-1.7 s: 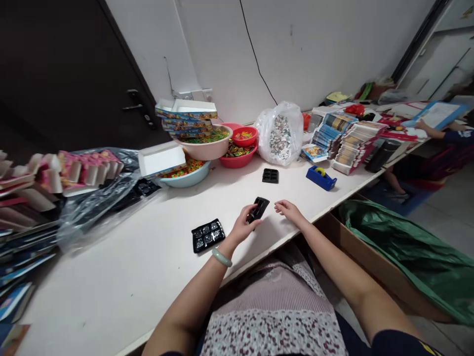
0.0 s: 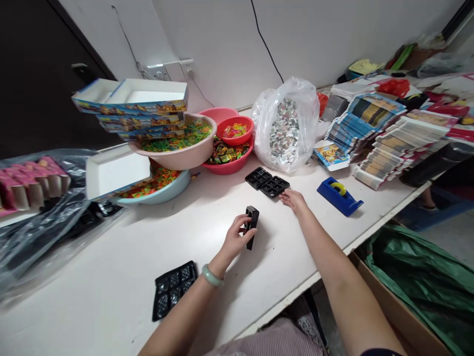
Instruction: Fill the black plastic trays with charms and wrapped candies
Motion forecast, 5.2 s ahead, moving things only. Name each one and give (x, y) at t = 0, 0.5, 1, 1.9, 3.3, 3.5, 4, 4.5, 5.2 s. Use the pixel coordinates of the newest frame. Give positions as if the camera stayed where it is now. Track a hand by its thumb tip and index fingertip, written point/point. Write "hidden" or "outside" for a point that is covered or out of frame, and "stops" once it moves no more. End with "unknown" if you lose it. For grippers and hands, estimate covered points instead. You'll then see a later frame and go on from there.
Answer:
blue tape dispenser: (339, 197) (339, 197) (339, 197) (339, 197) (339, 197) (339, 197) (339, 197) (338, 191) (350, 195)
black plastic tray: (251, 227) (263, 226) (256, 232) (252, 235) (243, 228) stops
black plastic tray: hidden hidden hidden (302, 237) (319, 209) stops
black plastic tray: hidden hidden hidden hidden (326, 241) (335, 235) (331, 228) (328, 231) (327, 232)
black plastic tray: hidden hidden hidden hidden (273, 233) (281, 233) (279, 212) (272, 205) (282, 201)
left hand: (255, 230)/(253, 222) (270, 237)/(269, 225) (261, 239)/(260, 228) (279, 249)/(276, 231) (279, 232)/(277, 224) (286, 232)/(283, 226) (286, 212)/(283, 207) (282, 217)/(282, 212) (291, 213)/(291, 206)
right hand: (283, 190)/(286, 192) (268, 230)/(272, 233) (292, 220)/(299, 222) (311, 228)/(316, 235) (346, 244)/(347, 252) (354, 237)/(358, 243) (316, 240)/(311, 227) (341, 203)/(360, 188) (331, 225)/(336, 208)

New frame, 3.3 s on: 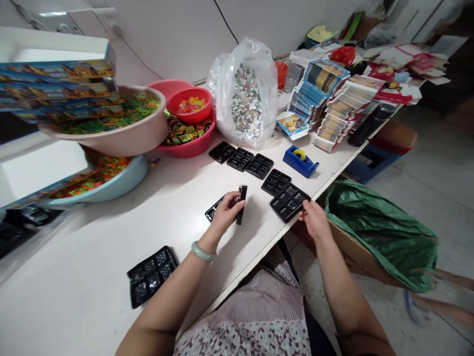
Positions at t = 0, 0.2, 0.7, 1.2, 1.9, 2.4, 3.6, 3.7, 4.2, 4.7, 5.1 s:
black plastic tray: (215, 210) (215, 210) (215, 210) (215, 210) (215, 210) (215, 210) (219, 212) (233, 208) (265, 207) (269, 188) (270, 181)
black plastic tray: (290, 203) (298, 197) (295, 192) (293, 195) (291, 196) (294, 189) (299, 187) (299, 187) (299, 187) (302, 180) (299, 179)
black plastic tray: (241, 204) (250, 202) (246, 185) (241, 180) (250, 175) (250, 172) (255, 173) stops
left hand: (246, 201)/(244, 195) (253, 200)/(251, 196) (252, 183)/(249, 179) (251, 190)/(251, 185) (260, 185)/(259, 179) (261, 183)/(260, 177) (230, 220)/(233, 213) (238, 220)/(239, 210) (260, 220)/(266, 207) (274, 201)/(276, 192) (277, 199)/(276, 186)
right hand: (302, 199)/(304, 206) (310, 194)/(314, 199) (282, 203)/(278, 194) (301, 169)/(315, 154) (293, 189)/(296, 173) (288, 199)/(283, 186) (250, 215)/(247, 213) (246, 219)/(245, 216) (272, 215)/(272, 217) (297, 195)/(292, 190) (297, 194)/(292, 191)

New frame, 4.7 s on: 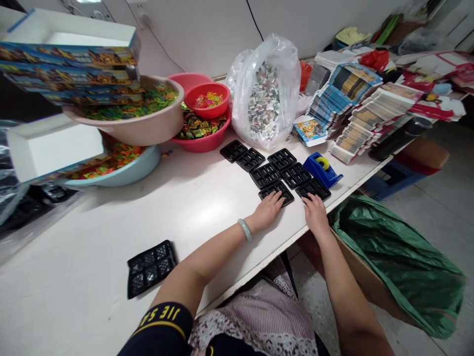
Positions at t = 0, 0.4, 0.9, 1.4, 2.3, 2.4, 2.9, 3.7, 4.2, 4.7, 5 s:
black plastic tray: (151, 268) (151, 268) (155, 276) (161, 262) (217, 275) (216, 273) (232, 250) (218, 238) (235, 240) (196, 223) (172, 218)
left hand: (281, 209)/(284, 199) (284, 207)/(284, 193) (160, 302)/(155, 279) (181, 272)/(169, 247) (211, 256)/(206, 243) (210, 257)/(204, 244) (234, 253)/(232, 242) (221, 237)/(218, 227) (235, 243)/(235, 228) (197, 225)/(196, 216) (176, 219)/(174, 212)
right hand: (306, 206)/(301, 199) (306, 205)/(301, 201) (251, 247)/(249, 241) (205, 283)/(205, 273) (229, 269)/(236, 264) (227, 269)/(234, 265) (244, 246)/(250, 250) (282, 229)/(277, 219) (252, 236)/(250, 230) (203, 213)/(212, 217) (209, 180)/(216, 184)

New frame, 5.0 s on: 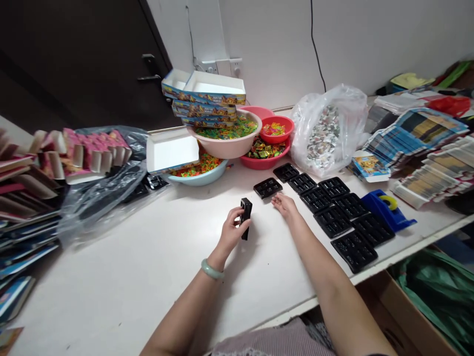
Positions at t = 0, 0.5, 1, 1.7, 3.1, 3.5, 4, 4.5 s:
black plastic tray: (245, 218) (258, 214) (264, 223) (275, 236) (287, 255) (282, 255) (242, 221) (225, 226)
black plastic tray: (267, 188) (267, 177) stops
left hand: (249, 220)/(246, 213) (262, 215)/(259, 209) (269, 231)/(267, 221) (284, 249)/(282, 236) (301, 265)/(297, 252) (294, 271)/(291, 255) (240, 223)/(238, 216) (227, 226)/(224, 220)
right hand: (273, 191)/(278, 196) (267, 204)/(273, 210) (269, 222)/(272, 223) (284, 239)/(286, 240) (350, 281)/(353, 278) (318, 275)/(315, 273) (249, 214)/(255, 219) (239, 183)/(243, 184)

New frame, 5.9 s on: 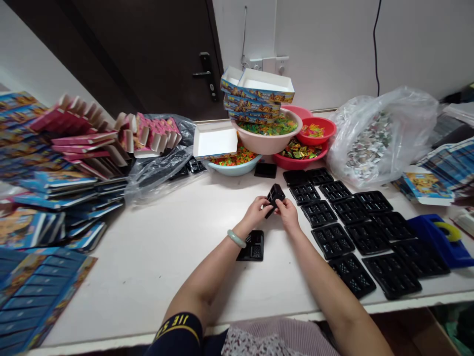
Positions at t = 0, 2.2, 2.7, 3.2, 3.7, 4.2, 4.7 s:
black plastic tray: (275, 199) (272, 189) stops
left hand: (271, 206)/(271, 203) (260, 178)/(261, 177) (261, 177)/(262, 175) (261, 180)/(262, 176) (259, 178)/(261, 176) (263, 181)/(262, 178) (262, 177)/(263, 179)

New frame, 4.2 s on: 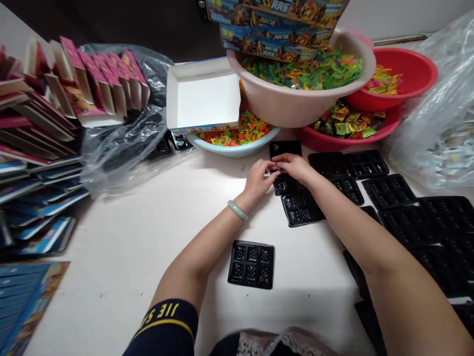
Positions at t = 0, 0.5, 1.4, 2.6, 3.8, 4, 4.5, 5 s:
black plastic tray: (251, 264) (251, 264) (260, 265) (320, 245) stops
stack of black plastic trays: hidden hidden hidden hidden (157, 170) (220, 250) (314, 316) outside
small blue charm: hidden (279, 164) (282, 180) hidden hidden hidden hidden hidden
left hand: (278, 173)/(277, 168) (276, 166)/(278, 168) (258, 274)/(265, 259) (333, 288)/(336, 264) (165, 193)/(166, 191) (218, 268)/(218, 268) (306, 347)/(314, 341) outside/(291, 338)
right hand: (278, 165)/(271, 162) (283, 170)/(283, 165) (313, 228)/(306, 227) (338, 320)/(335, 302) (270, 303)/(268, 294) (248, 298)/(249, 278) outside/(314, 341) outside

